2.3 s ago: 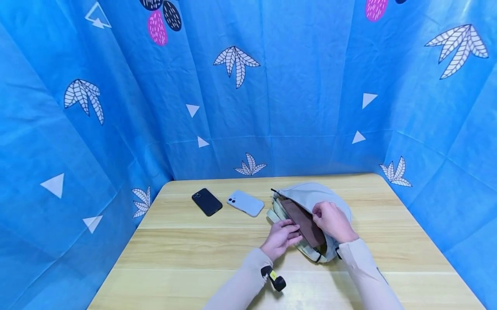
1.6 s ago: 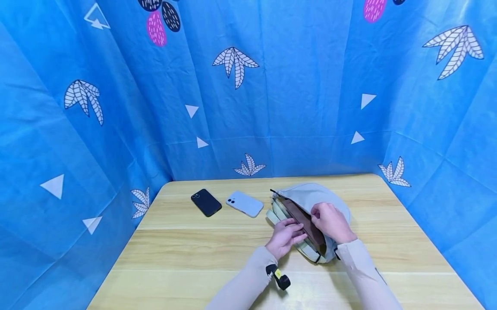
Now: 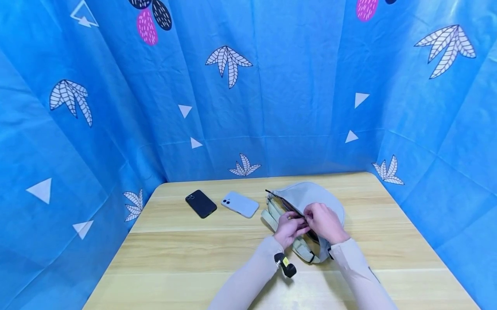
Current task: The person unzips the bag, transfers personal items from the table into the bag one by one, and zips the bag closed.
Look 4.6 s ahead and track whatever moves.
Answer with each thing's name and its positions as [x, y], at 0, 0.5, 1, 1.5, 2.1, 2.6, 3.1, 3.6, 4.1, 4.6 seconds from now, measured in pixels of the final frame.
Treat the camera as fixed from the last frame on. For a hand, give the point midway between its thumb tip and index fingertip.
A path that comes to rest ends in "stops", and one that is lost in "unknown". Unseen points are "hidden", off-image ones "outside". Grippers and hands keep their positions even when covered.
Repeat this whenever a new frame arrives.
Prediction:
left hand: [301, 219] [301, 219] [299, 221] [300, 221] [285, 219] [254, 208] [237, 198] [233, 200] [232, 203] [231, 204]

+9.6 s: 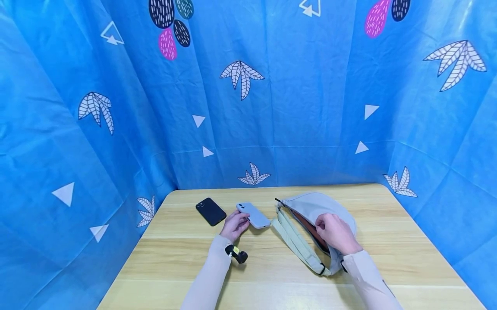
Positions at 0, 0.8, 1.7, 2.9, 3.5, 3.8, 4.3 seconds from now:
light blue phone: [254, 215] [257, 215] [261, 215] [276, 218] [283, 221] [287, 223] [292, 225]
left hand: [243, 213] [246, 212] [250, 211] [264, 215] [272, 219] [274, 221] [278, 223]

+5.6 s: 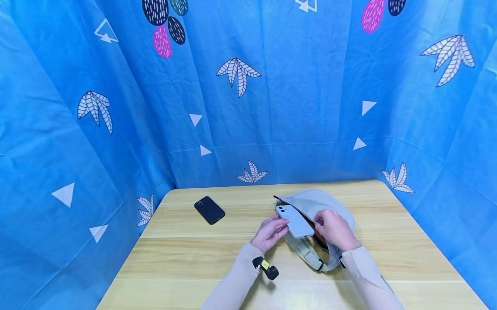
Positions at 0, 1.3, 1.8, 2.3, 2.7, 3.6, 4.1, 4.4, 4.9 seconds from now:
light blue phone: [295, 221] [303, 223] [305, 222] [307, 221] [307, 222] [308, 219] [311, 221] hidden hidden
left hand: [283, 219] [290, 221] [295, 220] [298, 219] [300, 221] [307, 221] [307, 219] stops

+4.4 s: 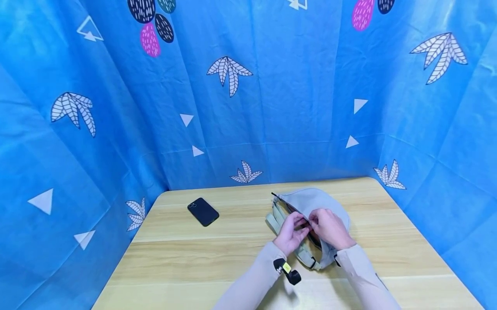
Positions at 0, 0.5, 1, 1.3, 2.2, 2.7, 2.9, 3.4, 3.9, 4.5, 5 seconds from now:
left hand: [301, 217] [301, 216] [297, 217] [280, 218] [219, 211] [199, 210] [196, 211] [199, 212] [203, 215] [207, 221] [208, 217]

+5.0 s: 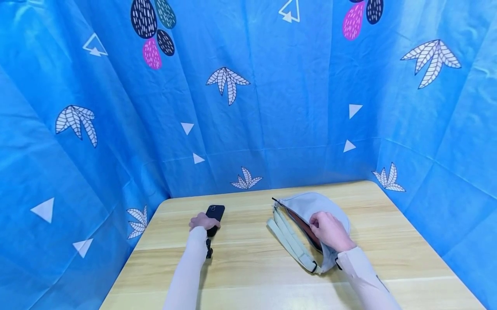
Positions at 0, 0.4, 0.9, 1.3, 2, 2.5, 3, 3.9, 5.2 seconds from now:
black phone: [214, 220] [214, 221] [215, 221] [214, 223] [214, 224] [216, 224] [216, 223] [218, 221] [224, 221]

